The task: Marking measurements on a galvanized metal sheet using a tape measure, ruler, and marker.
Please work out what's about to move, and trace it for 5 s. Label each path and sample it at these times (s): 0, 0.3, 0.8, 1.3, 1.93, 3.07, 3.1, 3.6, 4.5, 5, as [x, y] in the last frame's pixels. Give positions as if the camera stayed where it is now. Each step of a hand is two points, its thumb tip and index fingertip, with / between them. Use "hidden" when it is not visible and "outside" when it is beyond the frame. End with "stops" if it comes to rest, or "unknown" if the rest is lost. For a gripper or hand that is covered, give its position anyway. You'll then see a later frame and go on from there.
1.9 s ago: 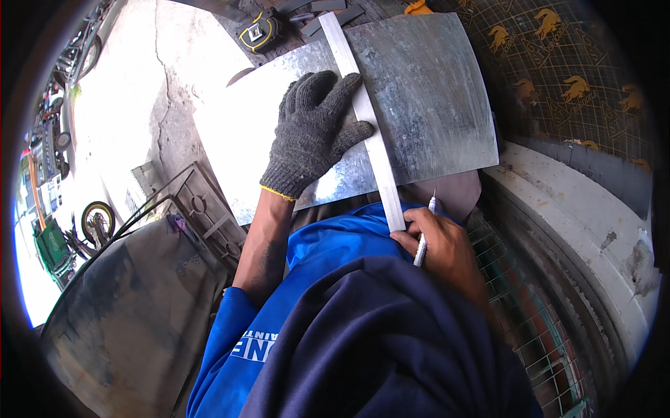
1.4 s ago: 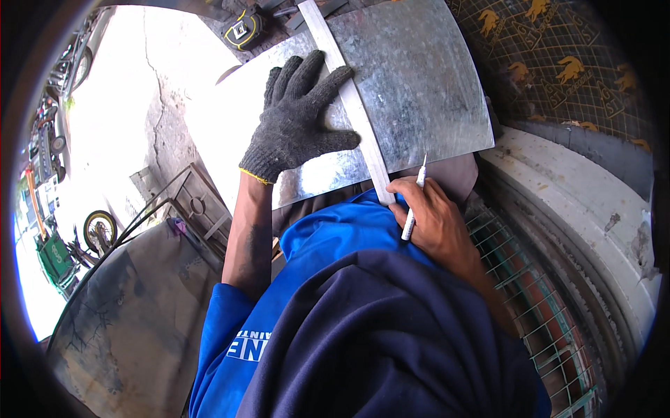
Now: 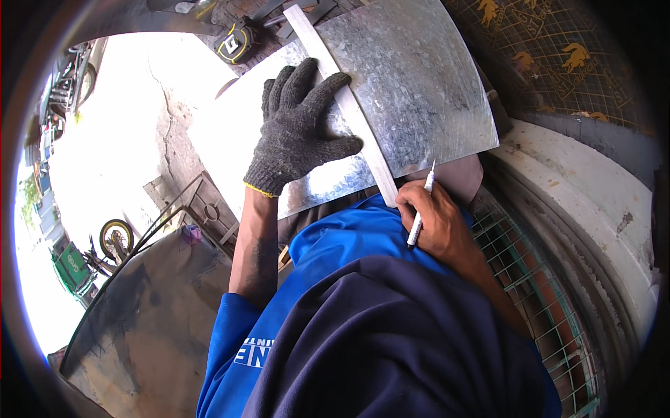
left hand: [356, 145]/[346, 77] [356, 148]/[354, 74] [355, 147]/[354, 79] [356, 146]/[354, 81] [299, 40]/[281, 33] [301, 25]/[293, 38] [301, 25]/[292, 38] [302, 27]/[289, 32] [301, 24]/[292, 37] [301, 25]/[294, 39]

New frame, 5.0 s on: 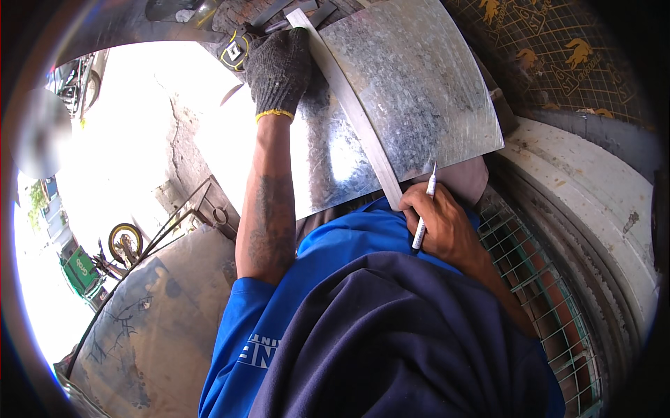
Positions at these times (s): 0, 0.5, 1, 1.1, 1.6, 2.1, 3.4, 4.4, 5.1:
long silver ruler: [353, 107] [352, 107] [355, 105] [355, 106] [360, 104] hidden [359, 104] [359, 101] [372, 99]
white marker pen: [425, 210] [424, 210] [426, 210] [427, 209] [384, 49] [362, 30] [430, 156] [426, 204] [451, 196]
left hand: [303, 30]/[297, 44] [305, 39]/[289, 38] [357, 131]/[331, 70] stops
right hand: [413, 217]/[406, 205] [413, 216]/[407, 206] [411, 212]/[409, 203] [410, 211]/[409, 202] [355, 41]/[352, 42] [334, 28]/[336, 29] [403, 149]/[403, 144] [400, 210]/[408, 193] [428, 206]/[430, 187]

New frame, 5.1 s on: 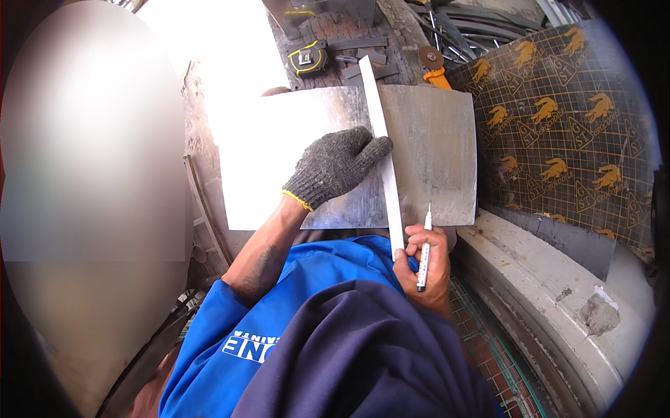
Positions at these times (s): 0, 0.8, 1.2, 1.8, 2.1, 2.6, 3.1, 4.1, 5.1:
galvanized metal sheet: [345, 155] [345, 155] [345, 155] [345, 155] [345, 157] [369, 98] [584, 38] outside [366, 117]
long silver ruler: [384, 155] [388, 107] [347, 78] [352, 76] [341, 79] stops
white marker pen: [425, 249] [485, 174] [445, 76] [450, 52] [501, 142] [559, 147] [603, 113] hidden [533, 61]
left hand: [385, 147]/[362, 158] [414, 115]/[418, 120] [234, 153]/[244, 146] [212, 177]/[205, 170] [217, 161]/[217, 158] [185, 136]/[195, 129] [375, 256]/[396, 207] [355, 91]/[365, 76] [363, 25]/[345, 11]
right hand: [402, 253]/[413, 237] [465, 175]/[476, 157] [433, 85]/[431, 67] [432, 55]/[437, 49] [485, 126]/[485, 122] [543, 114]/[547, 107] unknown

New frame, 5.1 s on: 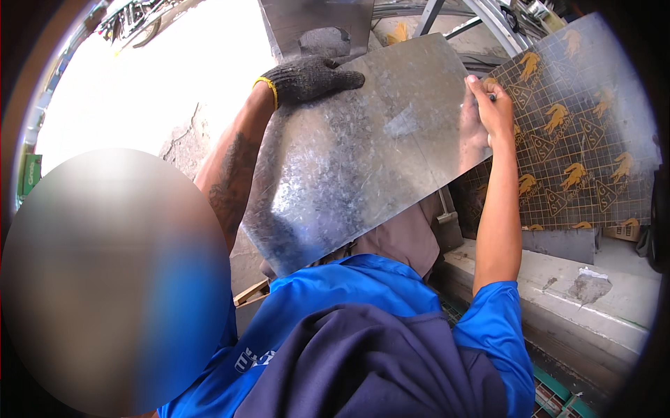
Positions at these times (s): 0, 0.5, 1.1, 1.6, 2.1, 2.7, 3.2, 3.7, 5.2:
galvanized metal sheet: [361, 152] [353, 196] stops
white marker pen: [490, 94] [460, 171] [508, 206] [458, 207] [433, 209] [468, 228] [467, 222] [473, 230] [460, 155]
black and yellow tape measure: [312, 107] [312, 107] [319, 99] [432, 181] [399, 190] [406, 113] [401, 106] [397, 105] [399, 117]
left hand: [361, 80]/[347, 69] [347, 159]/[326, 145] [328, 108]/[323, 98] [425, 199]/[443, 174] [395, 208]/[409, 191] [423, 114]/[414, 104] [420, 114]/[392, 97] [407, 114]/[391, 100] [423, 116]/[404, 104]
right hand: [468, 80]/[475, 92] [446, 155]/[451, 160] [502, 183]/[500, 186] [441, 186]/[453, 180] [410, 200]/[425, 193] [464, 208]/[465, 212] [459, 204]/[461, 206] [475, 208]/[468, 210] [453, 137]/[448, 144]

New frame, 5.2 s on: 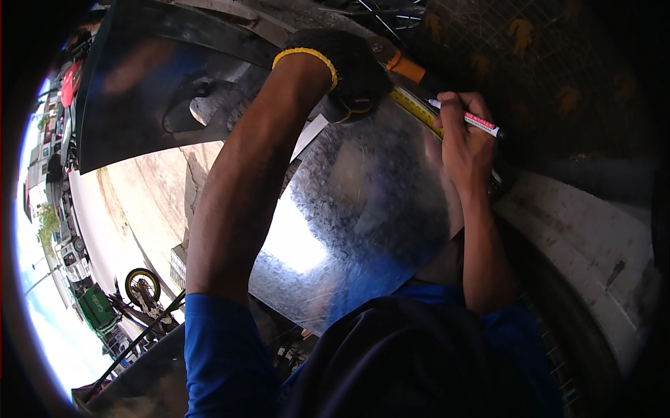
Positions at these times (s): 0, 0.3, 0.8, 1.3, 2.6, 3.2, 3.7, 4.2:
white marker pen: [467, 118] [465, 124] [467, 125] [469, 127] [506, 145] [520, 207] [468, 264] [457, 258]
black and yellow tape measure: [354, 104] [356, 110] [363, 116] [362, 119] [370, 116] [355, 107] [299, 194] [292, 197]
left hand: [386, 81]/[354, 75] [389, 84]/[360, 70] [389, 85]/[361, 72] [391, 88]/[366, 70] [394, 78]/[359, 74] [392, 90]/[351, 70] [328, 154]/[319, 137] [334, 166]/[302, 161]
right hand: [444, 95]/[443, 104] [442, 100]/[442, 110] [443, 102]/[445, 111] [446, 104]/[444, 109] [493, 115]/[485, 107] [506, 188]/[509, 183] [444, 249]/[458, 248] [436, 245]/[449, 246]

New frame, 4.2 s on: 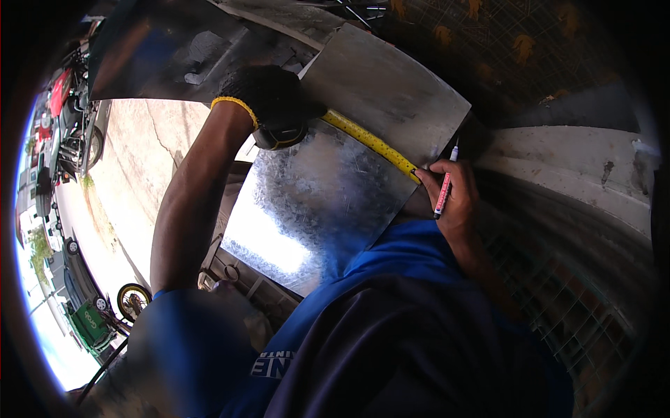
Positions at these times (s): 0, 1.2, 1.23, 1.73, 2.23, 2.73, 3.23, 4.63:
white marker pen: [446, 182] [445, 191] [444, 191] [438, 194] [401, 140] [382, 142] [382, 147] hidden
black and yellow tape measure: [281, 133] [290, 140] [289, 141] [290, 140] [287, 141] [292, 147] stops
left hand: [319, 105]/[290, 108] [318, 115]/[291, 106] [318, 115]/[291, 106] [313, 119]/[287, 110] [313, 118]/[287, 116] [307, 113]/[287, 118] [303, 118]/[286, 118] [304, 118]/[291, 114]
right hand: [423, 174]/[436, 169] [428, 185]/[430, 178] [428, 186]/[430, 178] [425, 189]/[426, 182] [382, 121]/[381, 115] [358, 131]/[360, 127] [359, 137]/[359, 132] unknown

